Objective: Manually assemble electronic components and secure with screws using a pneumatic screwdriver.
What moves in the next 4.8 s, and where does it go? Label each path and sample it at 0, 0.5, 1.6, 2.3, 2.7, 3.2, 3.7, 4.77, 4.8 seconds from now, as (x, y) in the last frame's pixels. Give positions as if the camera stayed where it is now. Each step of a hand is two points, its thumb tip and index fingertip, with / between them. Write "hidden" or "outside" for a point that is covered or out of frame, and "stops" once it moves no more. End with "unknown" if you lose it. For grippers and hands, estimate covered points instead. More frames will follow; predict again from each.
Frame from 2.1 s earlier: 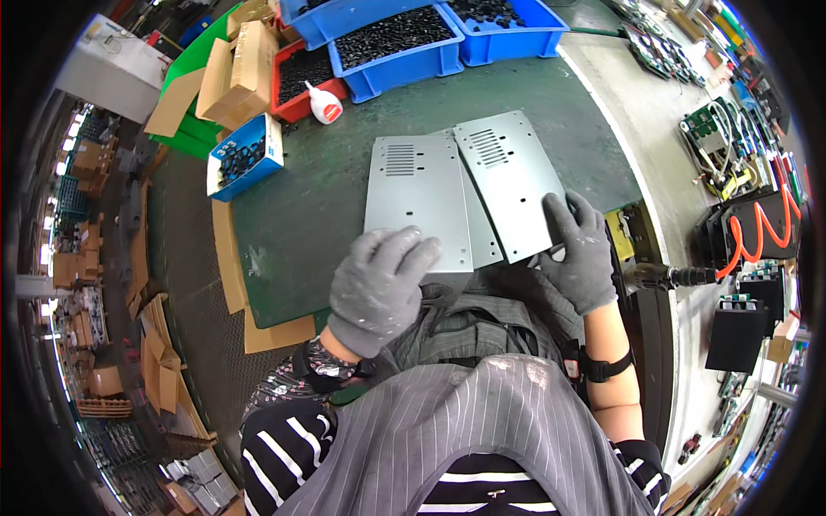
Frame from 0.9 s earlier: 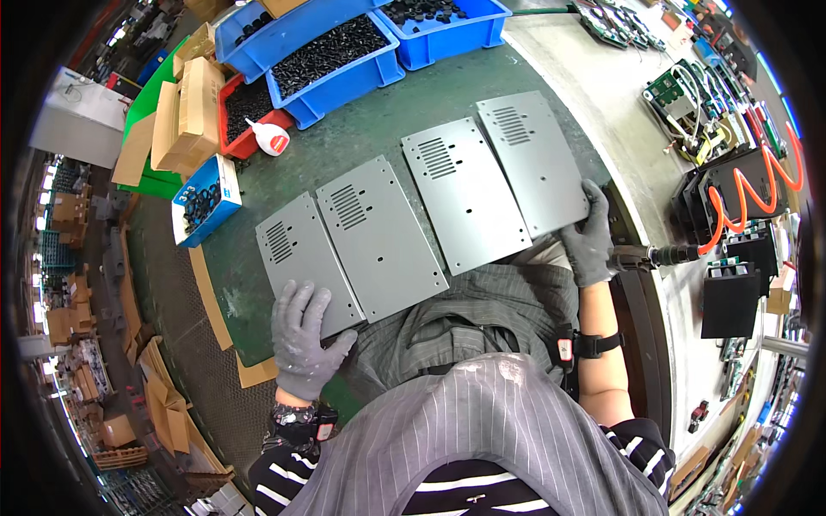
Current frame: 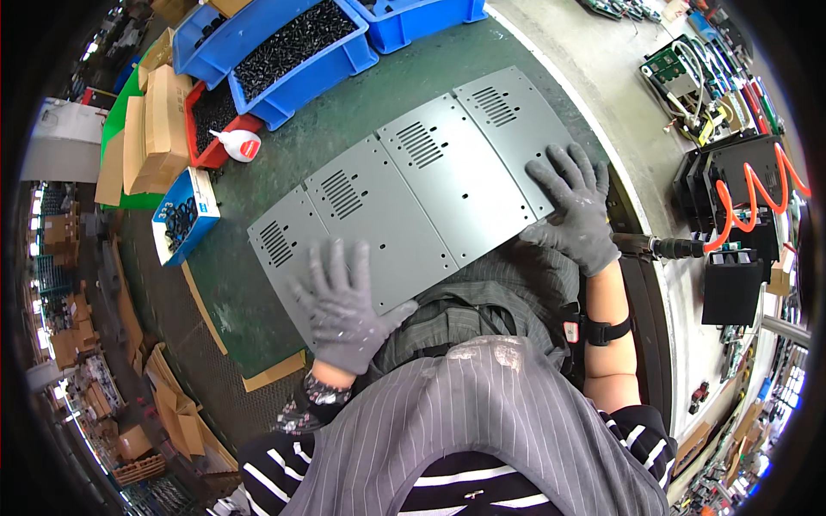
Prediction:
blue bin of rubber feet: (416, 13) (416, 13) outside outside outside outside outside outside outside
left hand: (411, 304)/(355, 242) (392, 315)/(342, 244) (353, 313)/(337, 291) (343, 317)/(330, 294) (344, 313)/(331, 290) (343, 313)/(330, 291) (349, 318)/(338, 298) (357, 295)/(352, 274) (357, 295)/(352, 273)
right hand: (519, 236)/(535, 169) (408, 295)/(400, 205) outside outside outside outside outside (434, 21)/(434, 3) (433, 22)/(433, 4)

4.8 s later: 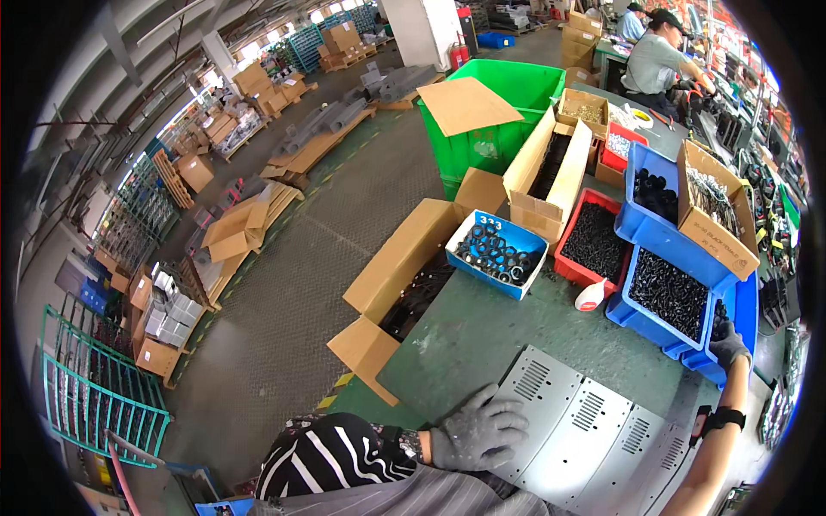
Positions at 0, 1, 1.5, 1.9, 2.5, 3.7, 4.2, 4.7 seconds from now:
handful of black rubber feet: hidden hidden hidden hidden (725, 328) (598, 424) (608, 442) (608, 442)
left hand: (510, 451)/(524, 437) (504, 453)/(516, 441) (498, 450)/(512, 439) (497, 451)/(509, 439) (493, 450)/(507, 437) (497, 449)/(519, 424) (513, 420)/(551, 367) (570, 360)/(586, 338)
right hand: (708, 348)/(720, 332) (711, 341)/(712, 337) (716, 324)/(717, 317) (716, 335)/(716, 327) (723, 330)/(723, 318) (590, 432)/(591, 420) (584, 472)/(636, 424) (617, 475)/(665, 449)

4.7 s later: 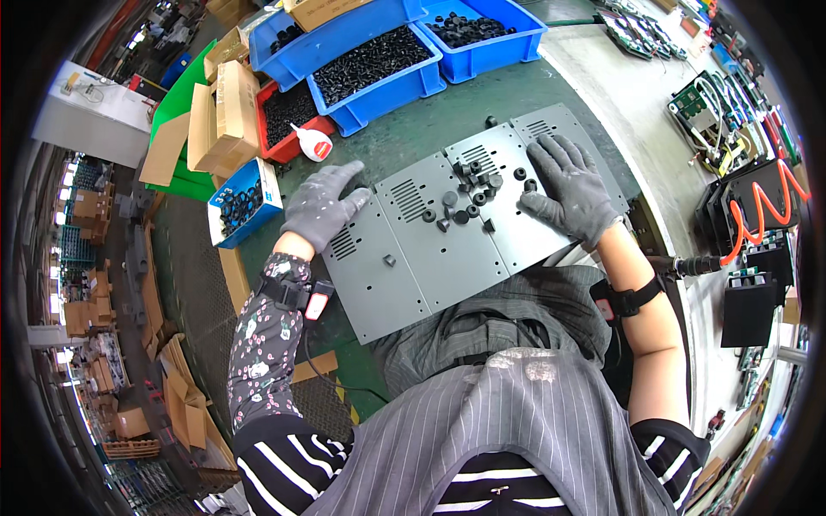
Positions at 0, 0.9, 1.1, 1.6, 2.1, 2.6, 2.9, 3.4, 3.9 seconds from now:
black rubber foot: (490, 123) (460, 130) (447, 134) hidden hidden hidden hidden hidden hidden
handful of small black screws: hidden hidden hidden hidden hidden hidden hidden (290, 131) (280, 115)
left hand: (362, 193)/(356, 167) (346, 182)/(344, 174) (359, 225)/(357, 216) (377, 317)/(343, 264) (417, 333)/(377, 280) (288, 115)/(284, 108) (312, 105)/(301, 105) (293, 117)/(296, 113) (271, 103)/(277, 97)
right hand: (522, 206)/(539, 144) (463, 133)/(459, 123) (454, 133)/(439, 133) (469, 21)/outside (583, 163)/(564, 165) (634, 295)/(629, 304) (654, 287)/(654, 272) (650, 279)/(651, 263) (642, 278)/(644, 268)

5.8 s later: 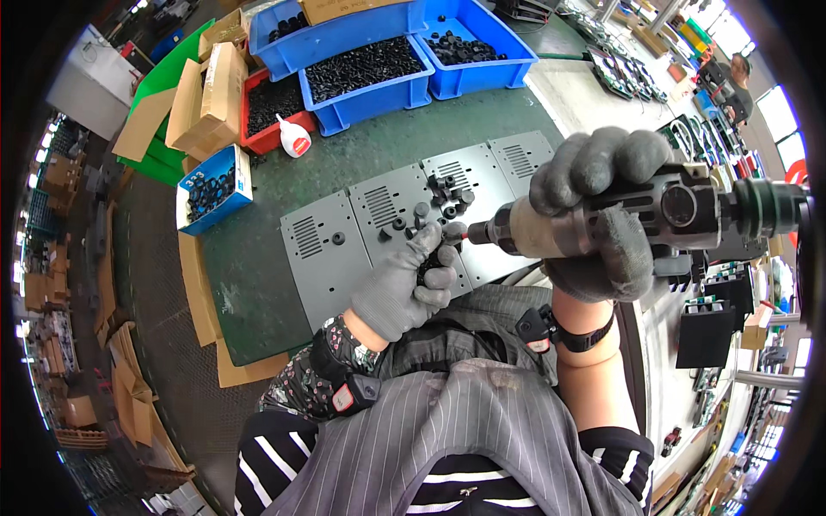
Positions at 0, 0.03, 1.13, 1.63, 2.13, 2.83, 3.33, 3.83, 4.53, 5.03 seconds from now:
black rubber foot: (338, 239) (338, 239) (338, 239) (338, 239) (338, 204) stops
pneumatic screwdriver: (632, 217) (630, 220) (743, 225) (534, 158) (417, 110) (309, 101) (336, 92) (472, 156) (545, 221) (530, 179)
handful of small black screws: (429, 264) (429, 265) (418, 285) hidden hidden hidden hidden (325, 265) (372, 281) hidden
left hand: (428, 225)/(456, 233) (430, 226)/(457, 233) (416, 246)/(440, 262) (323, 242)/(321, 235) (343, 214)/(346, 198) (356, 210)/(346, 206) (345, 199)/(341, 188) (325, 234)/(345, 228) (376, 247)/(404, 243) (381, 241)/(381, 222)
right hand: (614, 228)/(633, 157) (613, 230)/(632, 160) (568, 239)/(530, 174) (562, 154)/(522, 119) (409, 118)/(395, 103) (295, 163)/(297, 147) (299, 149)/(308, 128) (457, 172)/(442, 131) (514, 261)/(490, 187) (560, 167)/(530, 139)

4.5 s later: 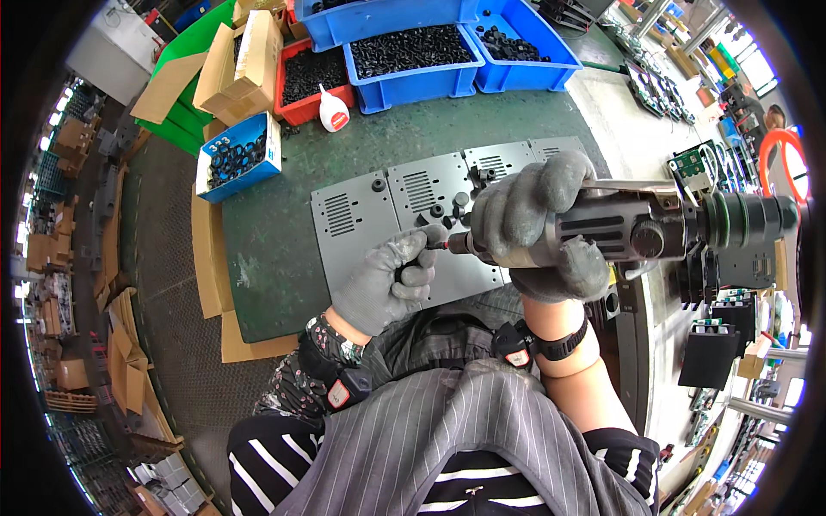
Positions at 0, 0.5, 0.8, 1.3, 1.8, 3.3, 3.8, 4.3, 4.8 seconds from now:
black rubber foot: (421, 221) (421, 221) (398, 204) (397, 183) stops
black rubber foot: (436, 212) (436, 212) (436, 212) (436, 212) (436, 212) (436, 212) (436, 212) (454, 165) (453, 165)
pneumatic screwdriver: (613, 228) (596, 186) (582, 161) (496, 81) (395, 63) (627, 201) (614, 185) (564, 88) (497, 59)
left hand: (412, 234)/(440, 233) (414, 229)/(415, 210) (402, 216)/(398, 208) (399, 189)/(394, 180) (403, 188)/(387, 186) (435, 240)/(446, 238) (422, 219)/(421, 198) (454, 172)/(454, 162) (458, 176)/(452, 165)
right hand: (580, 263)/(558, 189) (607, 178)/(581, 147) (564, 158)/(546, 129) (441, 94)/(443, 79) (350, 111)/(362, 102) (605, 210)/(581, 155) (627, 175)/(600, 143) (531, 89)/(525, 77) (444, 92)/(452, 82)

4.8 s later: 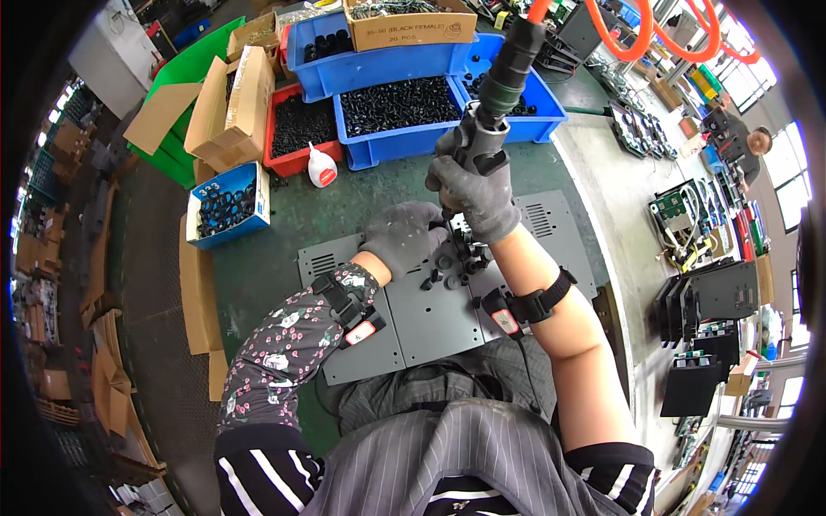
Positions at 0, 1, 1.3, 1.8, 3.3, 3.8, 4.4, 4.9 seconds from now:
black rubber foot: hidden hidden hidden hidden (310, 274) (311, 261) (316, 258) (314, 265)
pneumatic screwdriver: (488, 123) (611, 250) (608, 274) (608, 290) (532, 223) (388, 143) (283, 151) (382, 169)
handful of small black screws: hidden (387, 291) (401, 318) (408, 326) hidden hidden hidden hidden
left hand: (444, 233)/(439, 221) (397, 263)/(415, 263) (412, 291)/(426, 275) (417, 299)/(434, 286) (317, 284)/(313, 268) (312, 268)/(312, 253) (323, 266)/(312, 255) (298, 260)/(293, 242)
right hand: (434, 158)/(442, 145) (591, 253)/(571, 208) (597, 276)/(574, 225) (581, 293)/(570, 240) (521, 224)/(495, 198) (340, 162)/(338, 150) (253, 214)/(260, 195) (314, 245)/(322, 224)

